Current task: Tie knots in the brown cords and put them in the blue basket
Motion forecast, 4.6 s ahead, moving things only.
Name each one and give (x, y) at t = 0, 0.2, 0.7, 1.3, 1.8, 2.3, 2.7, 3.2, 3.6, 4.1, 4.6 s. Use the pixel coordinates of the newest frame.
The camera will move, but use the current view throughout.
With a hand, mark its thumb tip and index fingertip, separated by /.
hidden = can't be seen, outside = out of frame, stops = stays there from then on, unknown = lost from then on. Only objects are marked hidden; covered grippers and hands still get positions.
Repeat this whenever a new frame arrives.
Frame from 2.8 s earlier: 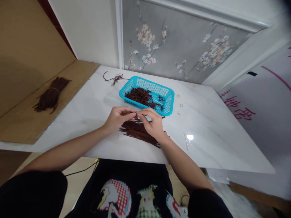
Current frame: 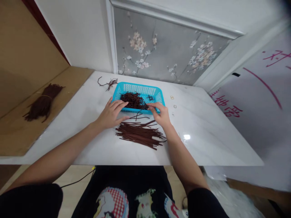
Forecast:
pile of straight brown cords: (140, 134) (140, 134) (142, 134) (141, 125) (138, 126) stops
brown cord: hidden hidden hidden hidden hidden (140, 119) (143, 117) (142, 120) (139, 125) (142, 116) (155, 88)
left hand: (128, 116)/(128, 102) (130, 122)/(129, 119) (134, 145)/(138, 119) (136, 126)/(136, 127) (135, 121)/(137, 120) (137, 122)/(135, 123) (135, 122)/(137, 109) (138, 121)/(131, 131) (135, 126)/(135, 130) (134, 111)/(134, 116) (147, 81)/(146, 89)
right hand: (151, 107)/(146, 105) (146, 111)/(142, 108) (149, 131)/(149, 125) (147, 128)/(145, 126) (142, 124)/(140, 122) (144, 122)/(141, 123) (152, 120)/(149, 120) (149, 126)/(146, 128) (147, 132)/(145, 126) (153, 116)/(151, 120) (170, 88)/(160, 95)

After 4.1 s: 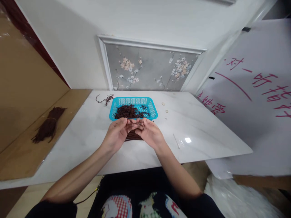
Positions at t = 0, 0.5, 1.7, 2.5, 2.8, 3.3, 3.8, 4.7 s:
brown cord: (135, 123) (138, 102) (140, 87) (137, 91) (138, 94) (136, 94) (136, 92) (136, 92)
left hand: (128, 119)/(129, 124) (132, 99)/(133, 103) (138, 89)/(141, 87) (135, 92)/(135, 89) (136, 93)/(139, 93) (134, 92)/(135, 93) (135, 92)/(136, 97) (133, 95)/(135, 94)
right hand: (143, 122)/(143, 125) (147, 101)/(144, 105) (140, 88)/(142, 87) (139, 89)/(137, 92) (141, 88)/(138, 90) (137, 95)/(138, 92) (138, 93)/(137, 92) (140, 90)/(141, 91)

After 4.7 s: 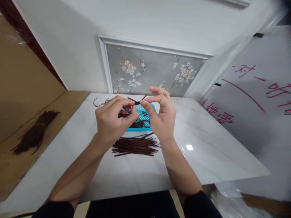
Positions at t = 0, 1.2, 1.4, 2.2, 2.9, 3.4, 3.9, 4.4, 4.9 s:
brown cord: (137, 102) (134, 102) (133, 103) (132, 98) hidden hidden hidden hidden hidden
brown cord: hidden hidden hidden hidden (133, 137) (137, 133) (136, 130) (139, 128) (149, 125)
left hand: (133, 107)/(137, 106) (129, 100)/(128, 111) (128, 100)/(128, 112) (129, 99)/(128, 102) (131, 134)/(131, 136) (128, 132)/(129, 135) (128, 129)/(131, 130) (134, 123)/(132, 123) (119, 135)/(115, 137)
right hand: (143, 101)/(144, 102) (139, 103)/(136, 104) (139, 102)/(136, 104) (133, 111)/(133, 115) (139, 135)/(136, 139) (141, 131)/(137, 135) (140, 131)/(136, 132) (140, 129)/(139, 129) (157, 109)/(159, 110)

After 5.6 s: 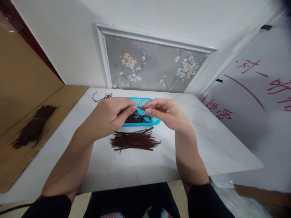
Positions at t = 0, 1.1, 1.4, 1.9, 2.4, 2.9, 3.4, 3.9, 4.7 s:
brown cord: (140, 108) (147, 100) (145, 101) (145, 100) (148, 101) (146, 101) (162, 112) (156, 112) (158, 133)
left hand: (135, 108)/(136, 113) (136, 96)/(135, 99) (135, 96)/(136, 99) (143, 105)/(141, 100) (146, 102)/(151, 101) (148, 103)/(145, 100) (163, 114)/(161, 112) (155, 110)/(154, 109) (151, 132)/(158, 138)
right hand: (145, 112)/(143, 108) (157, 94)/(148, 98) (150, 101)/(146, 100) (147, 99)/(146, 97) (145, 101)/(144, 99) (145, 101)/(147, 99) (165, 114)/(163, 110) (159, 111)/(157, 111) (157, 126)/(158, 129)

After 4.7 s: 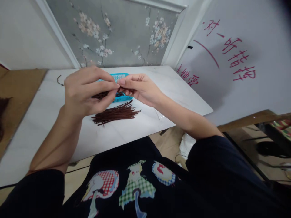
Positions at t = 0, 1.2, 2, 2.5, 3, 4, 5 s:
brown cord: (120, 88) (130, 105) (149, 100) (153, 101) (119, 69) (88, 66) (95, 58)
left hand: (115, 89)/(119, 90) (125, 111)/(129, 109) unknown
right hand: (118, 81)/(120, 85) (128, 102)/(129, 103) (149, 96)/(149, 98) (153, 98)/(155, 100) (123, 66)/(124, 66) (91, 66)/(92, 60) (100, 61)/(99, 57)

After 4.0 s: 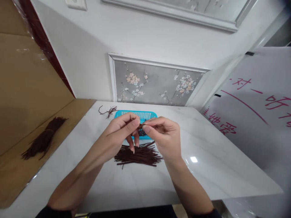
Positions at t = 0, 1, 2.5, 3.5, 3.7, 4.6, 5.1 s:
brown cord: (141, 127) (148, 122) (143, 113) (140, 115) (141, 115) (143, 115) (146, 115)
left hand: (141, 118)/(140, 128) (140, 124)/(148, 123) (139, 118)/(138, 118) (136, 115)/(136, 123) (139, 118)/(139, 126) (139, 117)/(139, 122) (143, 117)/(143, 122)
right hand: (142, 127)/(146, 125) (150, 123)/(152, 122) (149, 115)/(149, 115) (144, 117)/(144, 121) (143, 118)/(142, 119) (148, 115)/(146, 116) (151, 117)/(147, 117)

